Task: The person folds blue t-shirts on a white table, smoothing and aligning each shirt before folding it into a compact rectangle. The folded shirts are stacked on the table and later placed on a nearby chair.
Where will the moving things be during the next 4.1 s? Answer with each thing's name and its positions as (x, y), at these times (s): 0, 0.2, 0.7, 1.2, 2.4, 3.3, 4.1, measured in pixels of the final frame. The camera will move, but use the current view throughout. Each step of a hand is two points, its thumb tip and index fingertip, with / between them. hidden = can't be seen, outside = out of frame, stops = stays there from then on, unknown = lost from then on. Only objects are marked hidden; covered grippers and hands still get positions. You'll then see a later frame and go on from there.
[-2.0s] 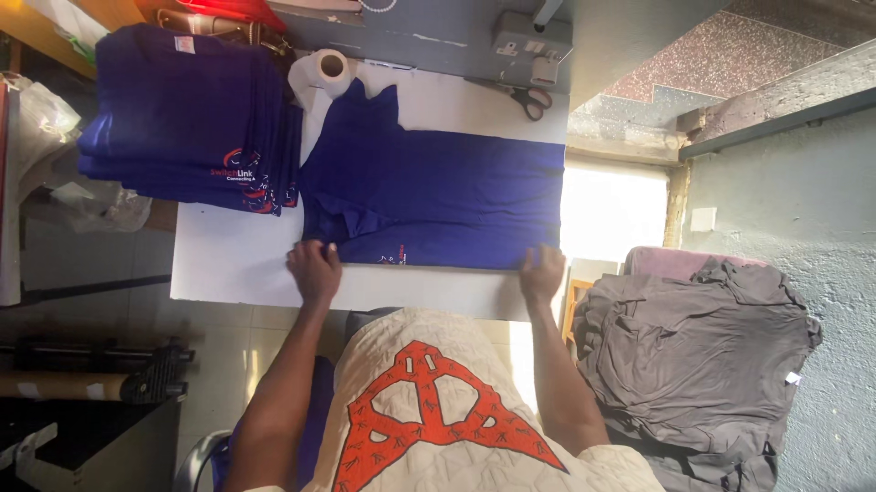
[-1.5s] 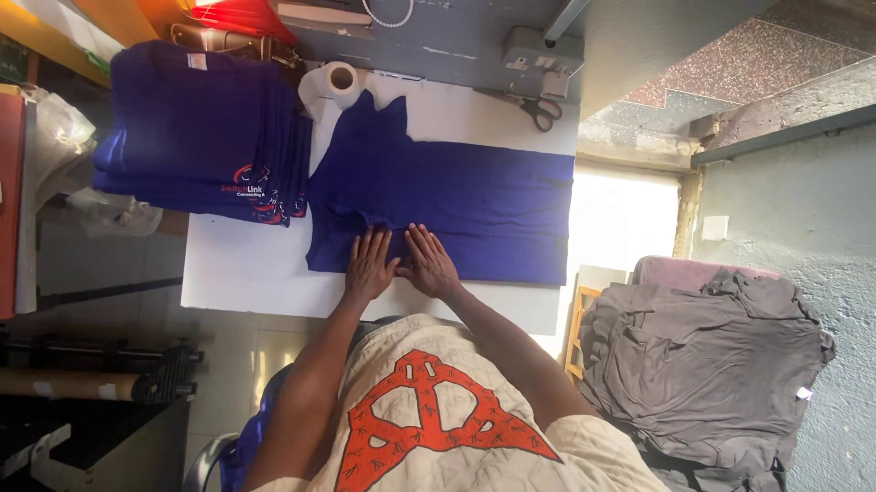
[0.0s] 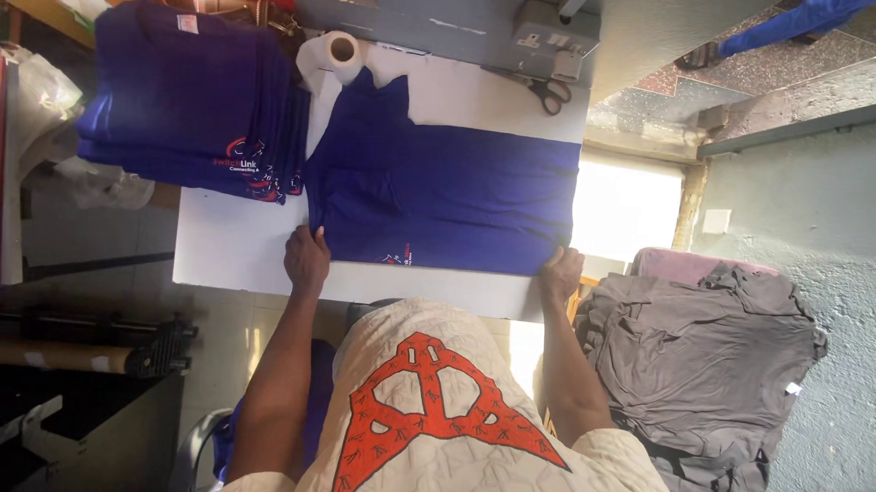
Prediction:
blue printed t-shirt: (438, 197) (438, 199) (436, 206) (437, 203) (429, 207) stops
left hand: (322, 226)/(308, 234) (318, 229)/(306, 238) (311, 228)/(298, 232) (328, 190)/(313, 187) (332, 238)/(322, 222) (344, 239)/(330, 215) (360, 260)/(338, 231)
right hand: (562, 247)/(563, 252) (562, 252)/(561, 258) (554, 251)/(561, 248) (379, 211)/(389, 196) (384, 253)/(372, 247) (361, 276)/(350, 240) (437, 260)/(446, 228)

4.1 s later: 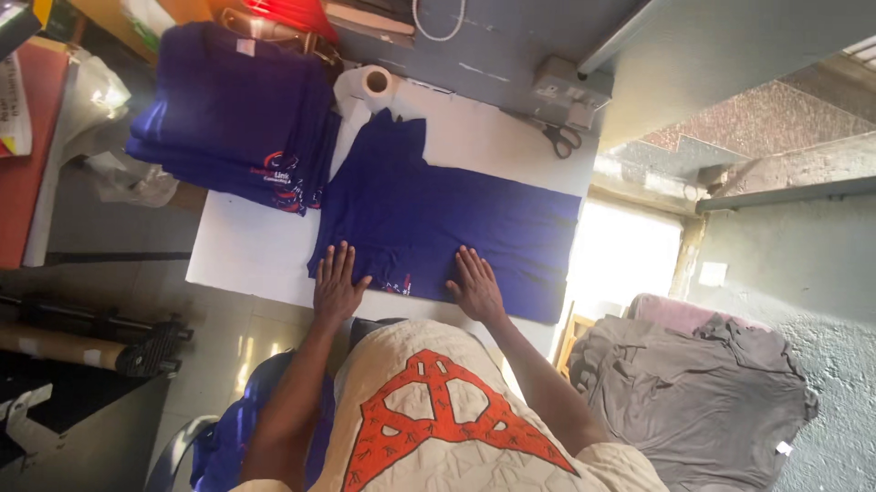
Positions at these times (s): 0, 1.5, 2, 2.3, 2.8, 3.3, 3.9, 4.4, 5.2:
blue printed t-shirt: (441, 232) (451, 229) (450, 239) (445, 254) stops
left hand: (371, 277)/(353, 247) (382, 145)/(367, 139) (365, 194)/(362, 193) (349, 226)/(345, 226) (347, 223)/(340, 226) (351, 218)/(345, 218) (358, 219)/(352, 222) (354, 195)/(340, 192) (359, 196)/(351, 186)
right hand: (445, 284)/(457, 254) (582, 198)/(578, 193) (584, 223)/(591, 221) (571, 263)/(576, 258) (563, 281)/(566, 274) (501, 260)/(495, 247) (388, 232)/(396, 227) (392, 231)/(401, 232) (398, 229)/(402, 232)

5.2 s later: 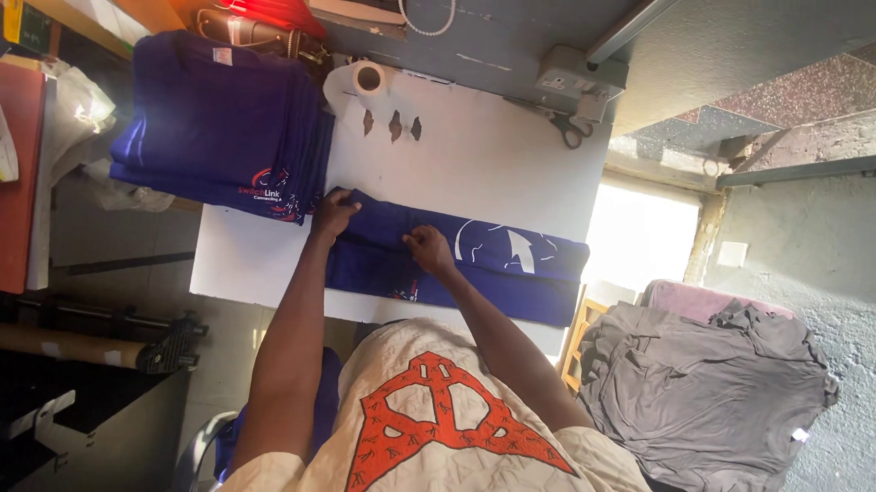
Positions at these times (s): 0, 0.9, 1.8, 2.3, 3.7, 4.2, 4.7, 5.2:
blue printed t-shirt: (454, 261) (452, 264) (456, 259) (454, 259) (432, 257) (421, 250) stops
left hand: (363, 202)/(355, 191) (403, 227)/(402, 203) (414, 229)/(400, 195) (417, 226)/(397, 196) (452, 281)/(450, 273) (444, 277)/(427, 267) (427, 286)/(423, 279) (435, 277)/(428, 262)
right hand: (405, 236)/(410, 238) (401, 243)/(415, 243) (514, 240)/(542, 224) (580, 260)/(584, 265) (494, 257)/(505, 250) (440, 244)/(450, 235) (461, 229)/(456, 222) (447, 261)/(443, 252)

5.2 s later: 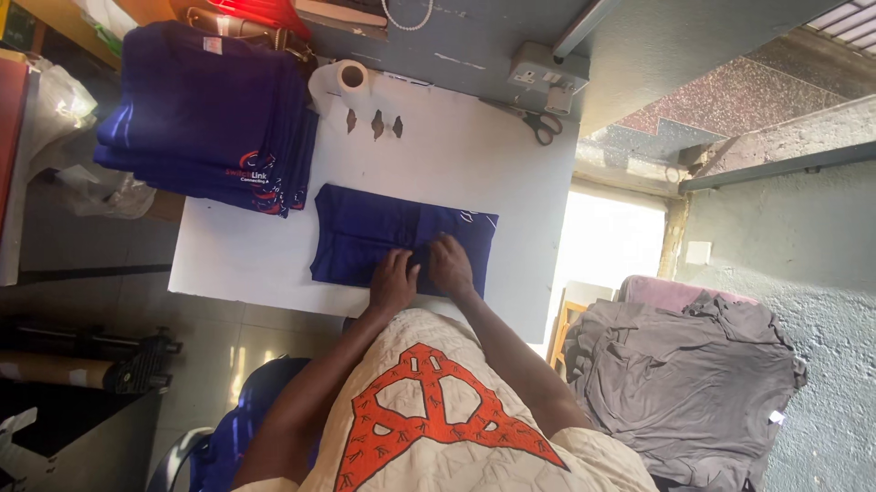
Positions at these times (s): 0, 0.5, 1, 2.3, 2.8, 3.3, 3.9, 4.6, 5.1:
blue printed t-shirt: (404, 246) (406, 249) (407, 249) (406, 249) (465, 246) (463, 233) (454, 235) stops
left hand: (419, 265)/(412, 252) (447, 272)/(442, 232) (442, 283)/(440, 233) (423, 281)/(415, 259) (459, 271)/(459, 257) (435, 228)/(440, 231) (418, 250)/(421, 246) (415, 247)/(408, 235) (429, 248)/(422, 214)
right hand: (430, 250)/(426, 243) (422, 283)/(428, 251) (465, 246)/(489, 223) (479, 252)/(491, 248) (535, 228)/(549, 227) (457, 225)/(467, 210) (437, 228)/(439, 220) (428, 256)/(429, 250) (467, 249)/(486, 224)

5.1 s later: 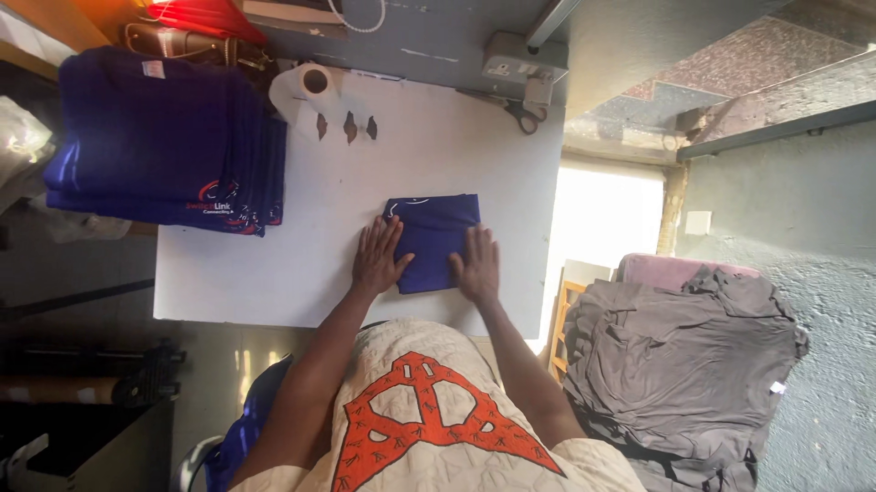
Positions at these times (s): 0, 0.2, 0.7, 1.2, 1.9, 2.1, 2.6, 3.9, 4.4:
blue printed t-shirt: (434, 243) (435, 242) (436, 243) (438, 243) (439, 244) (437, 247) (405, 269) (93, 126) (144, 134)
left hand: (413, 256)/(401, 222) (415, 254)/(403, 220) (421, 263)/(405, 201) (420, 262)/(399, 223) (421, 281)/(412, 289) (422, 278)/(417, 273) (354, 241)/(357, 239) outside (67, 124)/(67, 90)
right hand: (451, 254)/(469, 227) (472, 231)/(495, 213) (422, 219)/(433, 190) (465, 237)/(480, 211) (418, 280)/(423, 249) (414, 310)/(411, 269) (412, 264)/(403, 242) (83, 79)/(207, 86) (159, 122)/(213, 93)

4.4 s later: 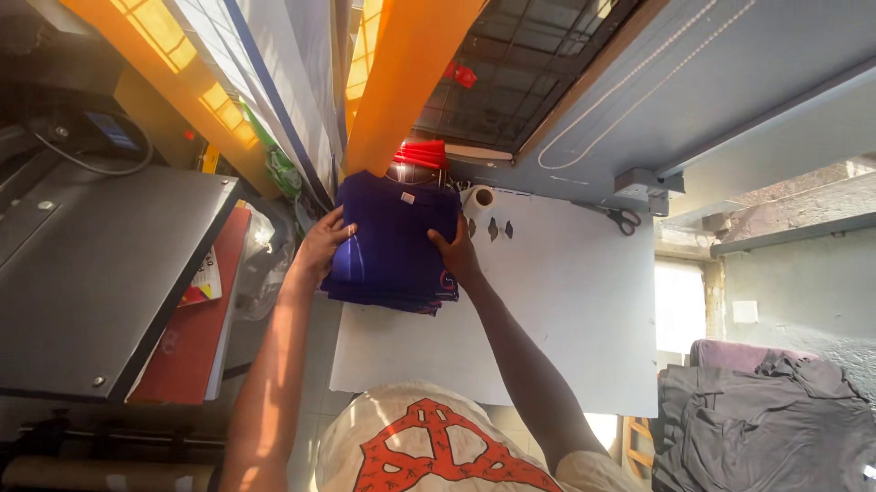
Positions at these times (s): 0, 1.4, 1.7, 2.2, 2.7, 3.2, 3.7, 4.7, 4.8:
left hand: (364, 225)/(354, 201) (399, 229)/(397, 217) (382, 289)/(394, 286) (400, 438)/(404, 418) outside outside outside outside outside
right hand: (428, 225)/(452, 205) (396, 257)/(395, 244) (389, 301)/(385, 295) (407, 430)/(402, 436) outside outside outside outside outside

